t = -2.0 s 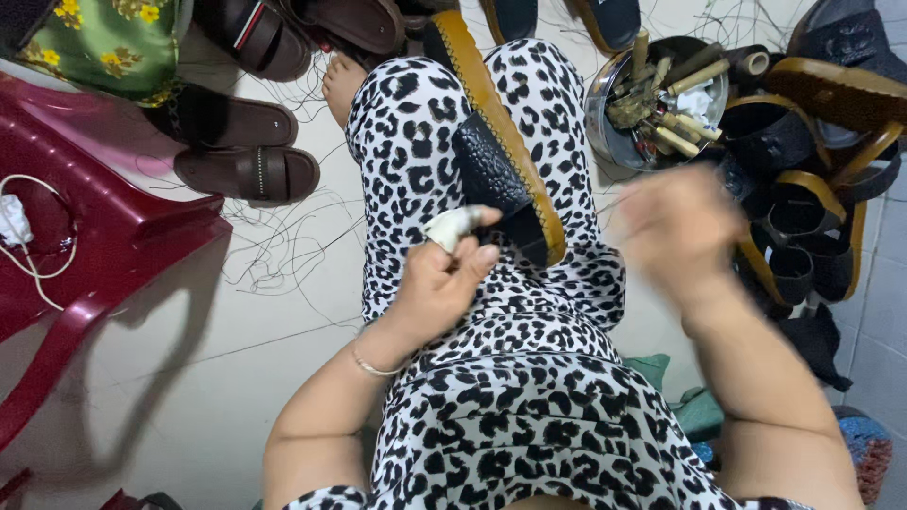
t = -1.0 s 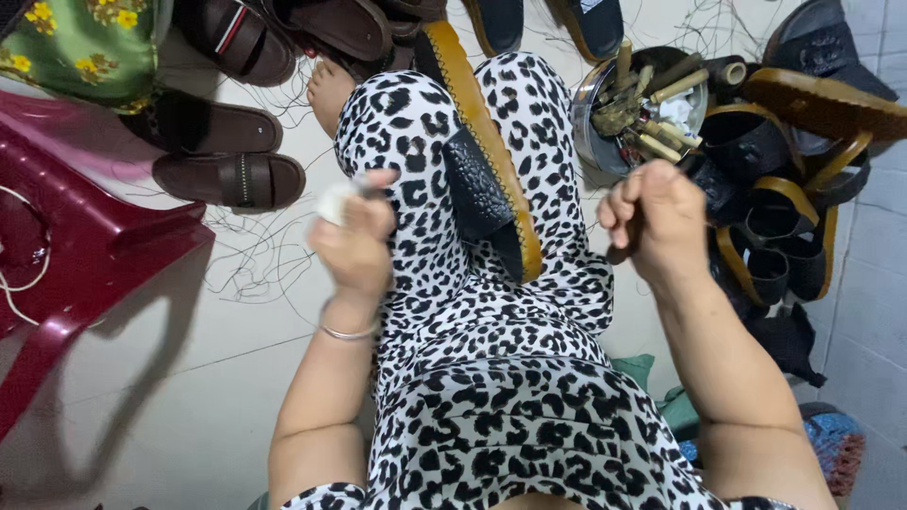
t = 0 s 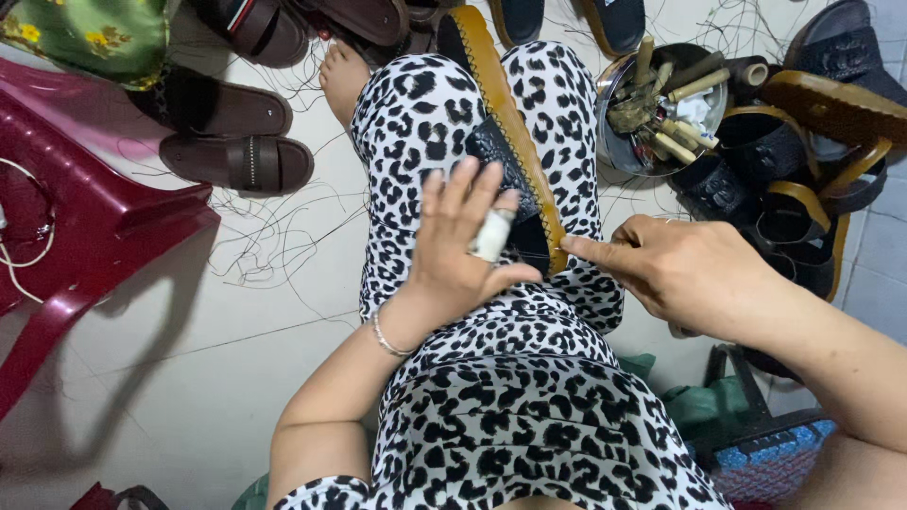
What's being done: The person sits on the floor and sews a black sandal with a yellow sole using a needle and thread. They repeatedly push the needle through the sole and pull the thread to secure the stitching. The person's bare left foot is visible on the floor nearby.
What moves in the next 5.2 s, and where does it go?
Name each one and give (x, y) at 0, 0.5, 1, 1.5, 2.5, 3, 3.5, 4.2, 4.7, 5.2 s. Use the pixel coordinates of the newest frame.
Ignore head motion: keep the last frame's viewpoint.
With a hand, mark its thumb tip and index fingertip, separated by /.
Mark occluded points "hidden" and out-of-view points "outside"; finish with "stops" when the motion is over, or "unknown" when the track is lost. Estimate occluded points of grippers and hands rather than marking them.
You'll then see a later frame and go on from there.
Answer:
wooden-handled sewing awl: (607, 231) (569, 242) hidden hidden hidden hidden (617, 259) hidden hidden hidden
black sewing thread: hidden hidden hidden hidden (522, 265) (466, 246) (411, 228) (342, 224) hidden hidden
left hand: (542, 276)/(501, 181) (559, 271)/(527, 186) (528, 279)/(524, 271) (539, 267)/(550, 242) (523, 270)/(529, 241) (465, 281)/(493, 249) (316, 165)/(366, 170) (317, 204)/(312, 225) (553, 276)/(512, 189) (558, 270)/(534, 188)
right hand: (623, 269)/(571, 238) (613, 251)/(586, 233) (586, 261)/(563, 217) (635, 279)/(587, 231) (547, 279)/(527, 273) (677, 166)/(676, 141) (622, 203)/(615, 256) (623, 260)/(587, 213) (636, 254)/(572, 230) (573, 250)/(566, 233)

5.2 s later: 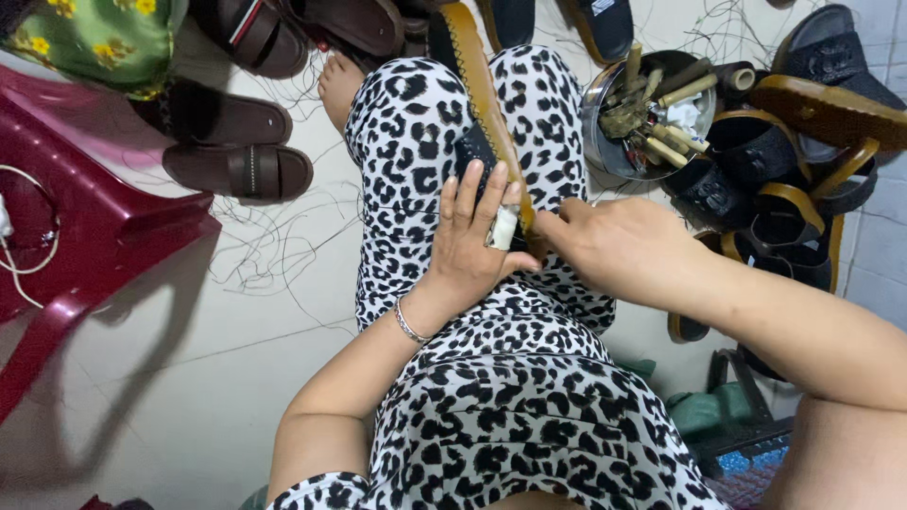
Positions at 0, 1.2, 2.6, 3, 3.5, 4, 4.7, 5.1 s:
black sandal with yellow sole: (485, 135) (501, 149) (495, 154) (484, 169) (485, 174) (474, 166) (477, 173) (477, 176)
wooden-handled sewing awl: hidden hidden hidden (580, 265) (519, 278) (509, 280) (520, 274) (513, 281)
black sewing thread: hidden hidden (337, 240) hidden hidden hidden hidden (467, 279)
left hand: (548, 264)/(521, 183) (523, 254)/(525, 230) (272, 199)/(304, 201) (546, 313)/(489, 304) (509, 305)/(459, 323) (508, 301)/(460, 314) (509, 307)/(469, 306) (461, 278)/(453, 278)
right hand: (561, 242)/(554, 227) (657, 245)/(573, 229) (886, 178)/(899, 142) (567, 276)/(559, 242) (534, 296)/(511, 278) (519, 285)/(496, 274) (512, 283)/(505, 258) (512, 293)/(501, 268)

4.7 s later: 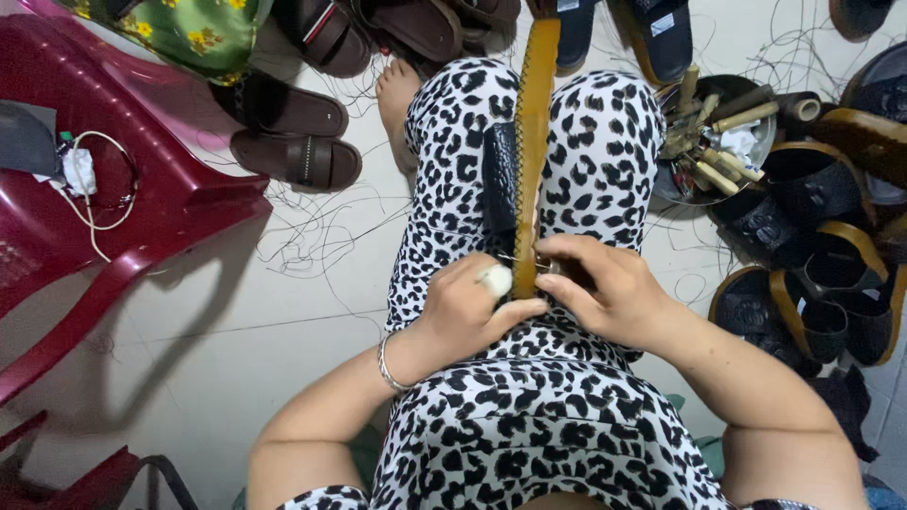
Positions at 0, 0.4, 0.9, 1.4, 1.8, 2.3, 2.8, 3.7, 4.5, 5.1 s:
wooden-handled sewing awl: (553, 265) (545, 269) (545, 272) (547, 272) (546, 270) (546, 270) (548, 271) (543, 274) (577, 269) (598, 266)
black sewing thread: hidden (500, 263) (500, 272) (506, 274) (496, 260) (507, 271) (497, 266) (483, 327) hidden hidden
left hand: (538, 299)/(498, 294) (494, 262)/(486, 261) (492, 276)/(489, 280) (502, 281)/(497, 280) (486, 242)/(480, 247) (514, 282)/(503, 279) (494, 279)/(493, 275) (467, 366)/(487, 310) (515, 282)/(515, 257) (549, 284)/(523, 205)
right hand: (543, 273)/(539, 247) (542, 282)/(535, 255) (544, 279)/(536, 254) (548, 280)/(537, 256) (547, 279)/(534, 255) (548, 279)/(537, 255) (547, 278)/(540, 256) (543, 282)/(535, 266) (583, 293)/(551, 266) (588, 268)/(589, 215)

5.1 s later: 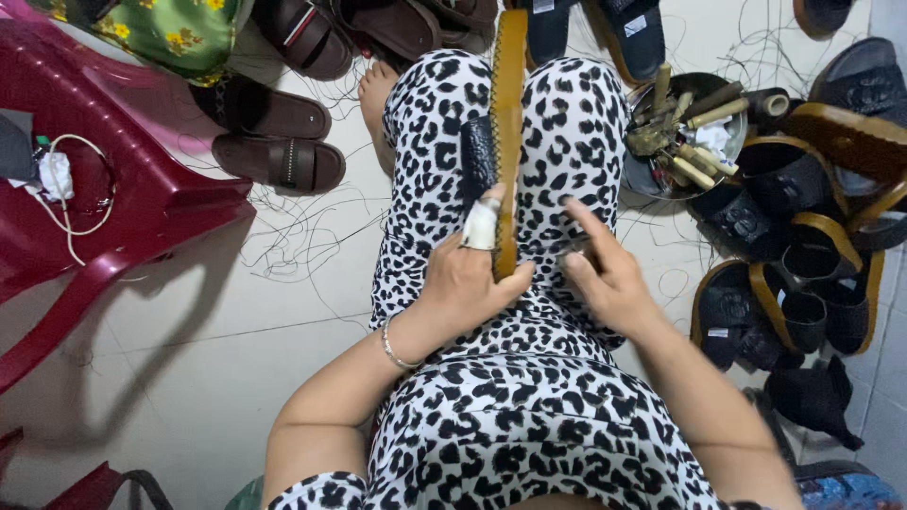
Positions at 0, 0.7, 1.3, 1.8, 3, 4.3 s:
black sandal with yellow sole: (497, 146) (503, 138) (505, 144) (512, 134) (440, 262) (532, 246)
wooden-handled sewing awl: (578, 252) hidden hidden hidden hidden (664, 287)
red thread snips: hidden hidden hidden hidden (676, 169) (668, 220)
left hand: (529, 269)/(501, 190) (527, 260)/(512, 178) (539, 262)/(512, 203) (558, 266)/(553, 254) (363, 228)/(384, 239) (524, 162)/(539, 163)
right hand: (568, 254)/(567, 202) outside/(896, 320) (552, 275)/(556, 286) (653, 286)/(636, 334) (673, 175)/(681, 179) (660, 237)/(664, 199)

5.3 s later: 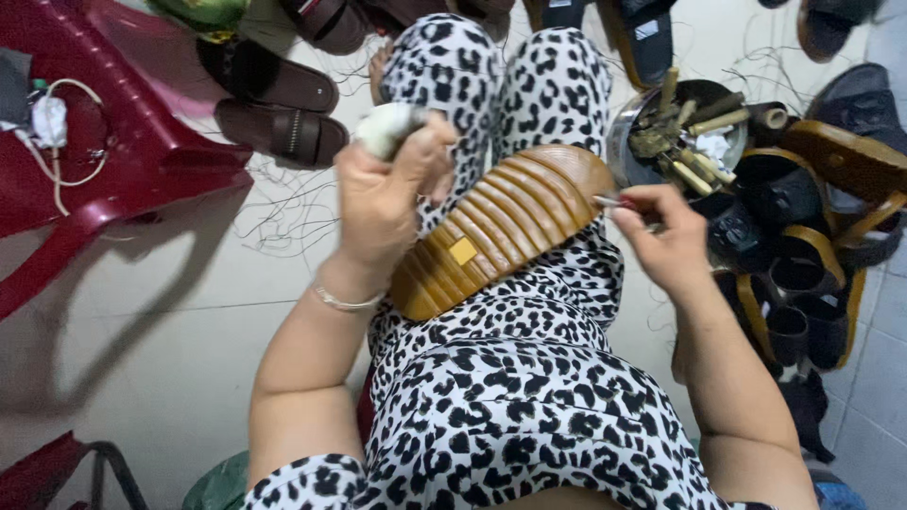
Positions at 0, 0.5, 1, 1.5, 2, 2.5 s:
black sandal with yellow sole: (502, 229) (508, 232) (514, 197) (518, 205) hidden hidden
wooden-handled sewing awl: (652, 227) (652, 224) (651, 221) (632, 265) (866, 83) hidden
red thread snips: (618, 203) (660, 176) (707, 147) (656, 204) outside (675, 159)
left hand: (441, 137)/(460, 138) (429, 298)/(397, 296) (389, 218)/(373, 192) (389, 175)/(392, 174) (367, 162)/(371, 156) (453, 145)/(410, 91)
right hand: (620, 210)/(630, 194) (610, 164)/(618, 151) (681, 139)/(671, 148) (628, 207)/(629, 208) outside (665, 161)/(662, 171)

